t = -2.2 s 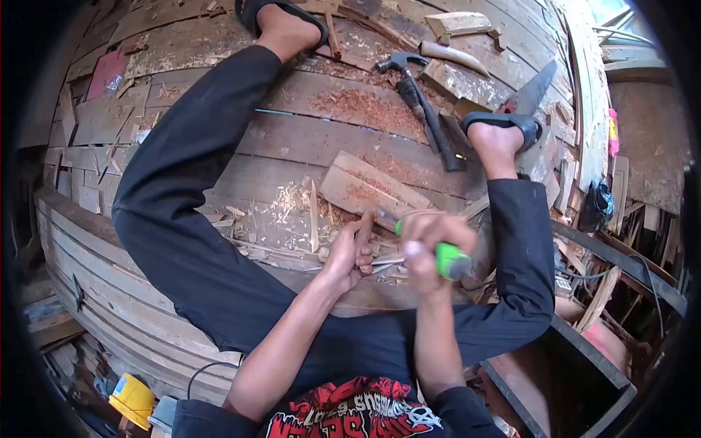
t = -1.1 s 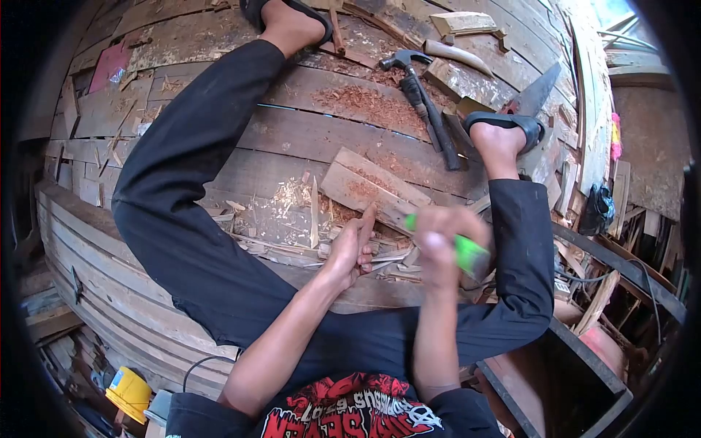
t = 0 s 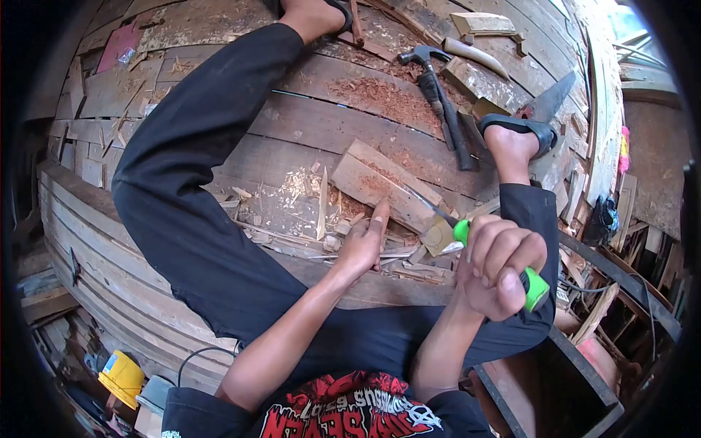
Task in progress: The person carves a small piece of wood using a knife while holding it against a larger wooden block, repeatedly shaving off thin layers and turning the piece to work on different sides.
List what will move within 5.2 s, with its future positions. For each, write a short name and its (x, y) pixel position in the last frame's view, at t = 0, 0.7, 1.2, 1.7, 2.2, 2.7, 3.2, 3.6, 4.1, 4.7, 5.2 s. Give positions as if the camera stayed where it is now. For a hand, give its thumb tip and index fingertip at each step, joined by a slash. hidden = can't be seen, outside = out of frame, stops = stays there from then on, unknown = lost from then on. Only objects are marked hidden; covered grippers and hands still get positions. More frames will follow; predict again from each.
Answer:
green-handled chisel: (487, 250) (463, 249) (460, 251) (422, 225) (449, 241) (481, 242) (481, 247) (472, 246) (433, 234) (471, 234) (440, 227)
left hand: (381, 208)/(380, 239) (380, 207)/(380, 233) (380, 207)/(381, 242) (378, 196)/(384, 234) (381, 208)/(383, 218) (379, 205)/(380, 239) (386, 213)/(385, 235) (388, 220)/(389, 232) (388, 216)/(390, 231) (389, 222)/(382, 228) (386, 217)/(384, 219)
right hand: (495, 270)/(501, 270) (466, 263)/(477, 267) (458, 264)/(469, 270) (407, 214)/(426, 225) (433, 234)/(453, 244) (497, 246)/(503, 250) (491, 264)/(499, 262) (472, 259)/(485, 261) (432, 231)/(446, 239) (484, 236)/(492, 243) (426, 215)/(440, 224)

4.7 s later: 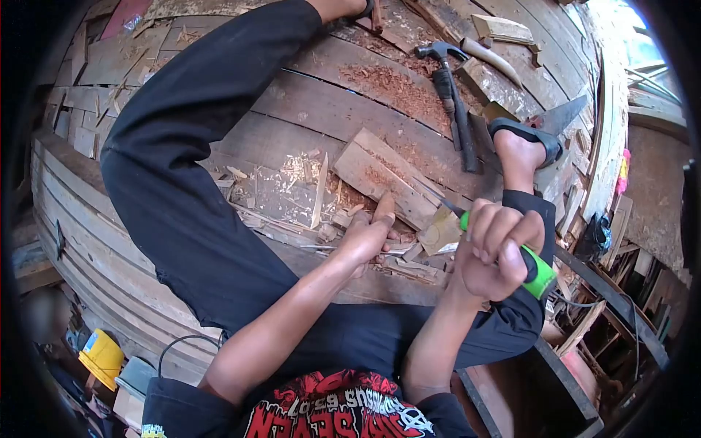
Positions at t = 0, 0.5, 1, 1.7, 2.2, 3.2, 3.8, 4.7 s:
green-handled chisel: (491, 239) (452, 228) (463, 234) (479, 235) (470, 228) (480, 233) (501, 237) (493, 232)
left hand: (392, 217)/(384, 223) (389, 211)/(387, 214) (389, 205)/(389, 216) (389, 207)/(388, 213) (392, 209)/(390, 222) (386, 201)/(391, 215) (380, 203)/(388, 215) (375, 202)/(387, 220)
right hand: (507, 243)/(509, 250) (439, 214)/(451, 225) (444, 215)/(458, 230) (477, 228)/(488, 238) (460, 216)/(471, 230) (452, 212)/(463, 228) (477, 196)/(479, 218) (485, 213)/(493, 232)

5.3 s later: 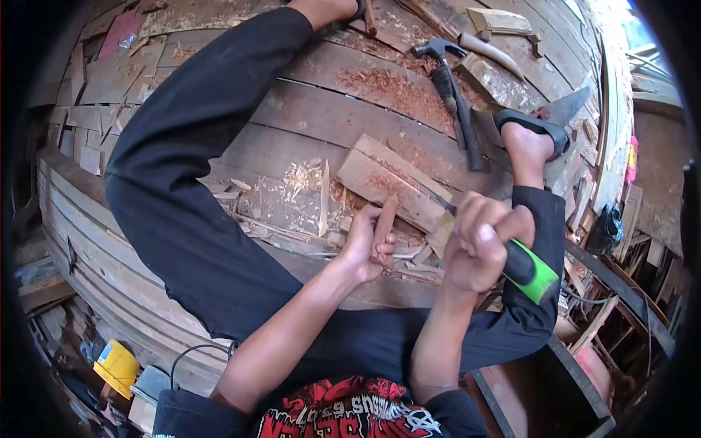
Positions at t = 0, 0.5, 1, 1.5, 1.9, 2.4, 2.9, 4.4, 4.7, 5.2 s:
green-handled chisel: (491, 241) (470, 220) (446, 219) (504, 243) (443, 221) (512, 236) (462, 207) (458, 204) (458, 199) (459, 207)
small reddish wooden peg: (384, 222) (387, 219) (386, 222) (384, 222) (385, 222) (384, 220) (388, 217) (395, 212) stops
left hand: (380, 210)/(391, 222) (387, 205)/(398, 222) (384, 208)/(396, 216) (380, 206)/(390, 221) (383, 207)/(395, 219) (381, 206)/(393, 216) (385, 203)/(398, 211) (395, 197)/(406, 201) stops
right hand: (479, 223)/(491, 242) (446, 199)/(461, 215) (447, 190)/(448, 206) (488, 210)/(481, 230) (420, 192)/(431, 216) (491, 201)/(495, 217) (448, 175)/(452, 202) (430, 176)/(437, 200) (443, 172)/(447, 197) (448, 177)/(448, 203)

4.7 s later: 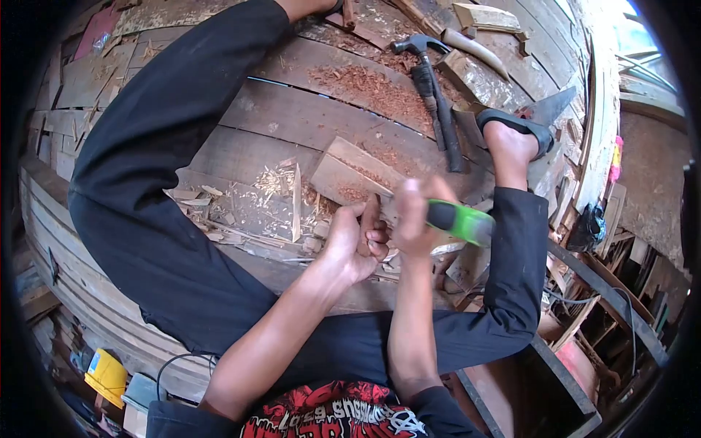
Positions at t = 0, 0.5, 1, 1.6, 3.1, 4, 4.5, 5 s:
green-handled chisel: (436, 214) (438, 220) (504, 249) (545, 280) (472, 263) (447, 250) (474, 268) (452, 253)
small reddish wooden peg: (369, 220) (368, 220) (367, 222) (371, 223) (364, 228) stops
left hand: (369, 205)/(378, 206) (368, 205)/(378, 209) (364, 209)/(378, 213) (376, 216)/(375, 234) (359, 220)/(371, 231) (360, 221)/(371, 236) (362, 222)/(372, 233) (364, 226)/(373, 236)
right hand: (421, 185)/(424, 211) (426, 188)/(425, 215) (503, 214)/(493, 238) (565, 264)/(554, 264) (446, 234)/(452, 251) (429, 227)/(441, 240) (476, 256)/(480, 259) (431, 232)/(446, 239)

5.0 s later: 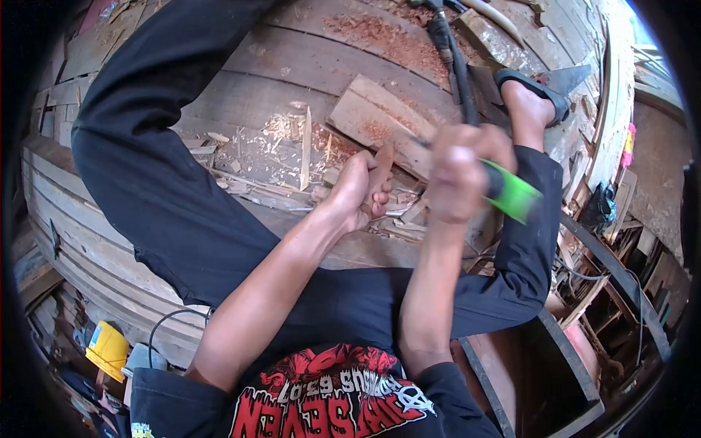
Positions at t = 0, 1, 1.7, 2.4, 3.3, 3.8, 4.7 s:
green-handled chisel: (476, 175) (502, 175) (453, 154) (523, 176) (487, 180) (504, 185) (495, 181)
left hand: (376, 166)/(386, 178) (373, 162)/(384, 175) (379, 155)/(390, 152) (377, 159)/(389, 165) (377, 166)/(386, 182) (384, 162)/(390, 180) (379, 156)/(392, 162)
right hand: (455, 148)/(469, 162) (468, 129)/(472, 156) (432, 123)/(438, 150) (491, 132)/(492, 155) (435, 142)/(445, 166) (470, 142)/(471, 165) (456, 136)/(466, 165)

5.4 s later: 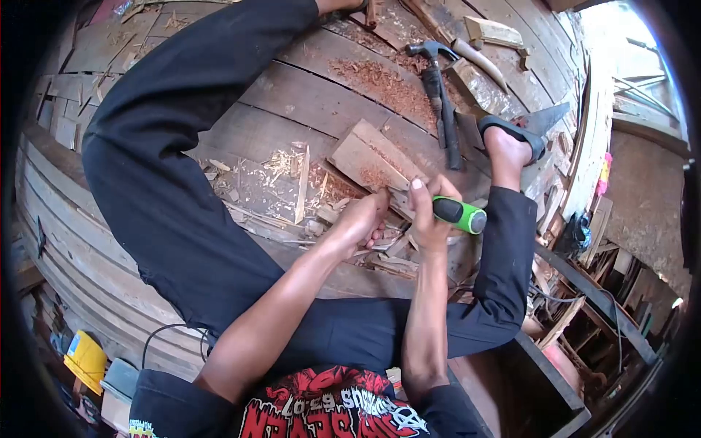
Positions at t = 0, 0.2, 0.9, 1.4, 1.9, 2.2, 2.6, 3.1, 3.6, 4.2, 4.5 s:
green-handled chisel: (440, 207) (467, 219) (458, 209) (434, 217) (476, 229) (506, 207) (508, 220) (479, 265) (475, 263) (519, 272) (475, 229)
left hand: (384, 201)/(386, 220) (384, 190)/(386, 219) (380, 194)/(389, 204) (374, 194)/(383, 200) (378, 199)/(383, 212) (377, 194)/(387, 206) (373, 201)/(387, 215) (384, 202)/(399, 202) (378, 173)/(386, 176) (373, 190)/(383, 203) (368, 183)/(379, 198)
right hand: (413, 184)/(424, 204) (436, 181)/(440, 207) (443, 174)/(447, 199) (417, 181)/(420, 198) (468, 188)/(463, 216) (529, 192)/(517, 192) (527, 195)/(510, 205) (477, 242)/(471, 256) (471, 242)/(464, 258) (523, 251)/(517, 264) (470, 207)/(467, 222)

